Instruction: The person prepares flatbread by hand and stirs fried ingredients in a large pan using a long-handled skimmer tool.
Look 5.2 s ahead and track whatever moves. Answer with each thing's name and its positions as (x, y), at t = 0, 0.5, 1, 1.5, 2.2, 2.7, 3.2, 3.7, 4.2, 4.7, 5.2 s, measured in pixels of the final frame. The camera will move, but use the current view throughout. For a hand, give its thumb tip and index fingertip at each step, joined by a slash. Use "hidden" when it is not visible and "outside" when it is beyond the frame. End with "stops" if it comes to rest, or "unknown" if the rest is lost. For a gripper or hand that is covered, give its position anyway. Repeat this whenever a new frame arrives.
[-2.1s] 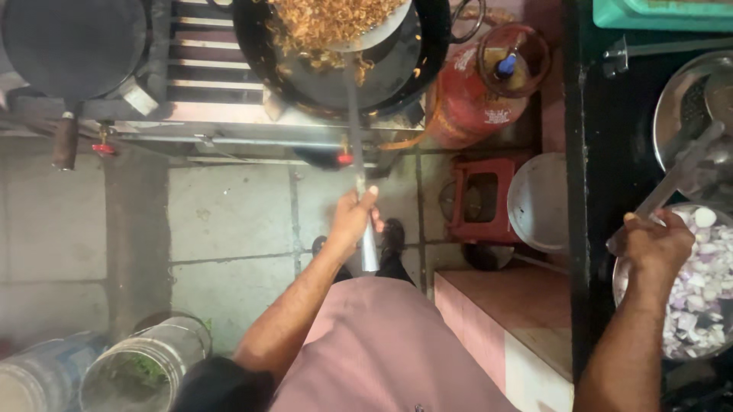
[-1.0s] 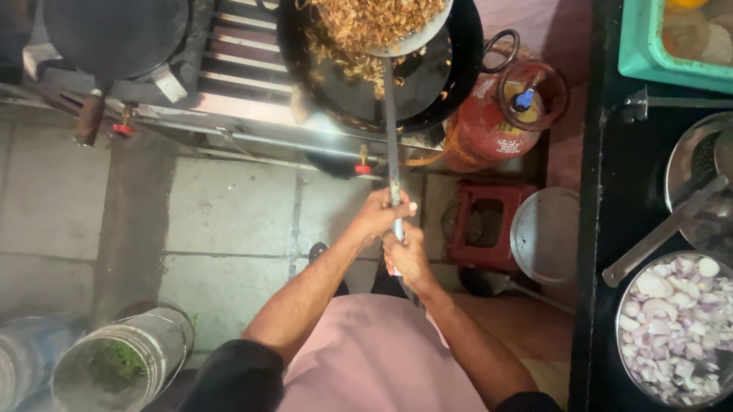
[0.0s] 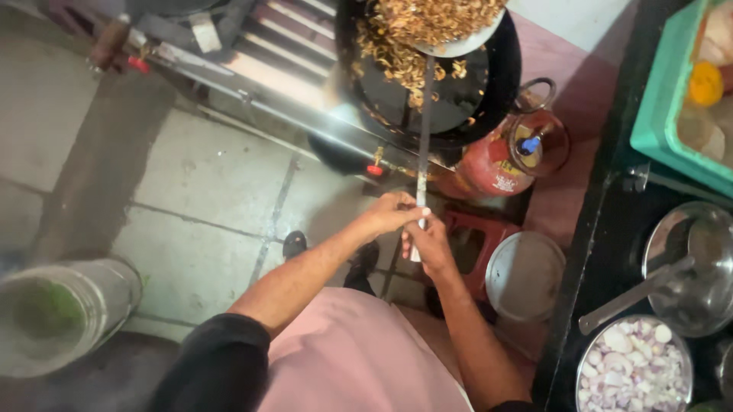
large heap of fried onions: (438, 18) outside stops
left hand: (424, 211)/(417, 212) (347, 248)/(344, 245) (294, 273)/(300, 276) (276, 317)/(278, 312) (224, 361)/(227, 356) (173, 322)/(182, 324) (118, 395)/(125, 396) outside outside outside outside
right hand: (405, 221)/(404, 217) (429, 214)/(446, 195) (345, 175)/(344, 148) (223, 272)/(219, 250) (175, 75)/(194, 82) unknown

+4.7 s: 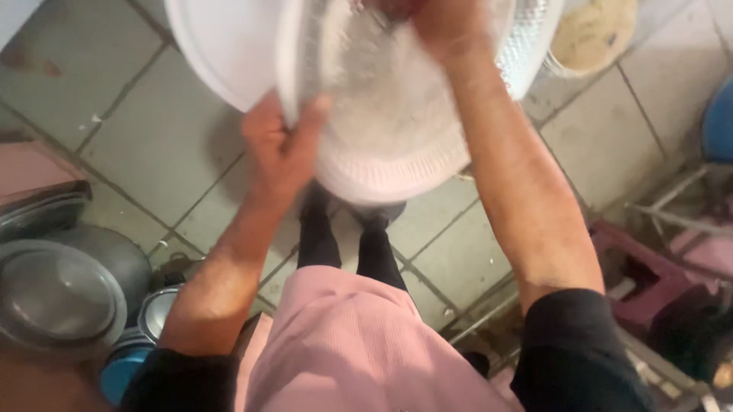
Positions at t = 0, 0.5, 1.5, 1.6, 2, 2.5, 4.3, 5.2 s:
long-handled metal skimmer: outside outside outside outside outside outside (486, 407) (364, 143)
large embossed steel platter: (407, 74) (504, 72) outside outside hidden hidden (269, 91) (269, 91)
large heap of fried onions: outside outside outside outside outside outside outside (178, 127)
left hand: (319, 103)/(316, 98) (371, 122)/(360, 127) (272, 45)/(271, 48) (280, 21)/(278, 22) (412, 201)/(412, 190) outside outside (353, 291)/(358, 290)
right hand: (382, 24)/(367, 27) (453, 135)/(451, 129) (462, 285)/(459, 280) (462, 327)/(462, 323) outside outside outside (340, 303)/(344, 299)

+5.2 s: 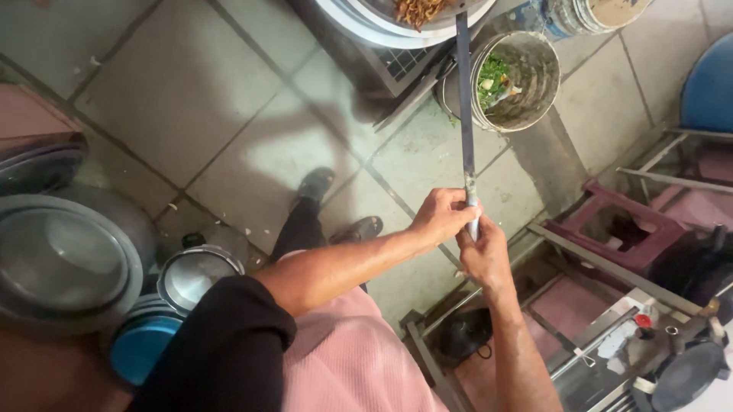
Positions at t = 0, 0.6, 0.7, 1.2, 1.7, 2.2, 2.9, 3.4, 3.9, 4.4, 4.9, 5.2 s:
long-handled metal skimmer: (464, 69) (471, 51) (471, 47) (469, 35) (470, 40) (519, 13) (576, 28) (526, 55) outside outside outside outside
large embossed steel platter: (412, 9) (412, 9) (412, 9) (412, 9) outside outside outside outside outside hidden hidden hidden
large heap of fried onions: (421, 10) (421, 10) (421, 10) (421, 10) outside outside outside outside outside hidden hidden hidden
left hand: (477, 211)/(478, 211) (489, 201)/(490, 202) (489, 200)/(490, 199) (334, 13)/(324, 5) outside (351, 3)/outside (346, 18)/outside (389, 115)/(386, 98) outside/(521, 398) outside outside outside
right hand: (457, 227)/(457, 224) (471, 222)/(477, 209) (475, 220)/(480, 209) (467, 210)/(475, 214) (468, 196)/(478, 195) (501, 194)/(512, 199) (521, 205)/(530, 209) (465, 236)/(470, 242) outside outside outside outside

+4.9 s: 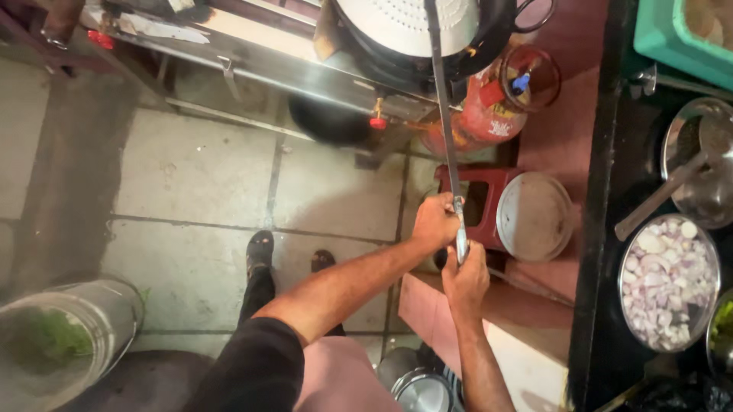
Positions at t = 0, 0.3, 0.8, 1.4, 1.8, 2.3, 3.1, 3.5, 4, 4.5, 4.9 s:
long-handled metal skimmer: (441, 86) (447, 53) (452, 32) (436, 36) (534, 66) (487, 103) (462, 71) (473, 80) (548, 68) (516, 54) (483, 86)
small batch of fried onions: (397, 19) (397, 19) (397, 19) (397, 19) (397, 19) (397, 19) (397, 19) (402, 30) (467, 27) (467, 27) (475, 31)
left hand: (458, 211)/(462, 204) (428, 198)/(434, 190) (418, 158)/(428, 147) (416, 152)/(425, 139) (397, 228)/(404, 211) (248, 243)/(249, 236) (295, 240)/(292, 230) (333, 249)/(327, 241) (330, 252)/(322, 244) (314, 262)/(306, 257) (319, 255)/(313, 250)
right hand: (454, 247)/(466, 243) (410, 230)/(421, 230) (400, 184)/(409, 186) (392, 181)/(400, 182) (424, 248)/(436, 241) (423, 234)/(438, 222) (457, 196)/(472, 176) (524, 224)/(535, 200) (545, 200)/(551, 182) (517, 175)/(525, 154) (497, 194)/(506, 171)

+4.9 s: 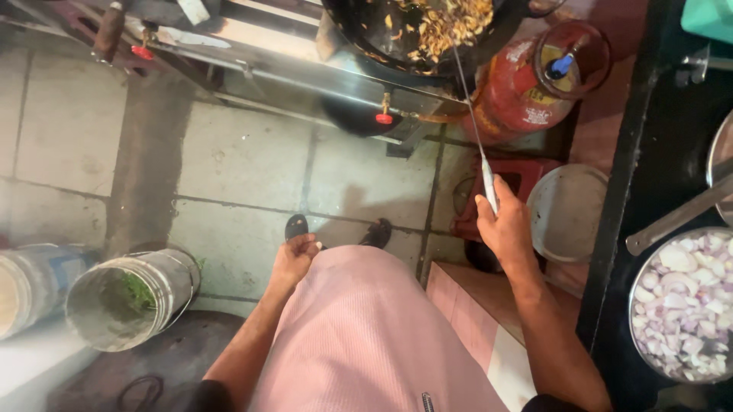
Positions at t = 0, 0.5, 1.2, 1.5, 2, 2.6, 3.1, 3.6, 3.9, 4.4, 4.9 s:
long-handled metal skimmer: (465, 82) (543, 85) (497, 95) (504, 127) (455, 119) (515, 116) (467, 132) (415, 134) (431, 126) (481, 78) (479, 66)
small batch of fried onions: (452, 25) (400, 37) (400, 37) (400, 37) (400, 37) (400, 37) (400, 37) outside outside outside (388, 3)
left hand: (317, 244)/(314, 239) (293, 215)/(292, 207) (227, 141)/(230, 139) (228, 146)/(231, 144) (227, 136)/(231, 134) (235, 140)/(238, 137) (234, 140)/(238, 139) (240, 145)/(244, 143) (239, 142)/(242, 140) (250, 135)/(253, 134) (230, 134)/(234, 133)
right hand: (478, 196)/(491, 172) (529, 217)/(548, 195) (459, 246)/(465, 254) (470, 297)/(472, 317) (400, 279)/(411, 284) (448, 285)/(457, 299) (423, 292)/(439, 298) (399, 286)/(420, 286) (405, 290)/(428, 285) (380, 255)/(415, 242) (389, 219)/(417, 220)

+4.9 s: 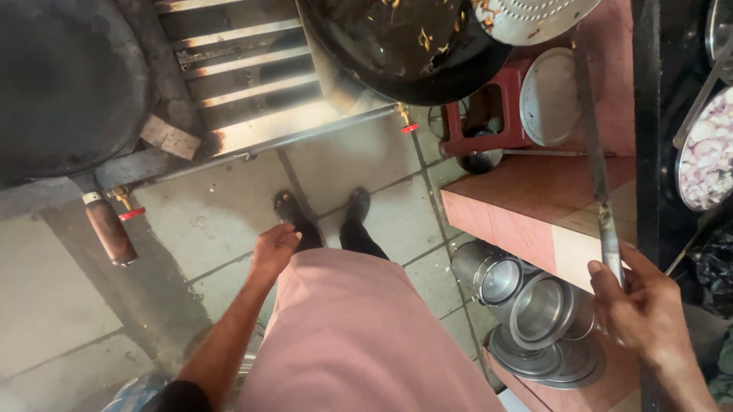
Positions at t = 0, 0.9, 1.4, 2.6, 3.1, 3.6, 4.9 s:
long-handled metal skimmer: (586, 92) (463, 149) (454, 131) (456, 115) (446, 115) (452, 140) (461, 104)
small batch of fried onions: (370, 9) (398, 27) (407, 21) outside outside outside outside
left hand: (297, 234)/(290, 228) (294, 246)/(290, 238) (294, 249)/(291, 242) (293, 245)/(288, 239) (299, 247)/(293, 240) stops
right hand: (597, 274)/(602, 254) (522, 295)/(510, 297) (495, 265)/(478, 267) (481, 262)/(483, 262) (468, 265)/(469, 259) (482, 289)/(479, 280) (485, 249)/(484, 246)

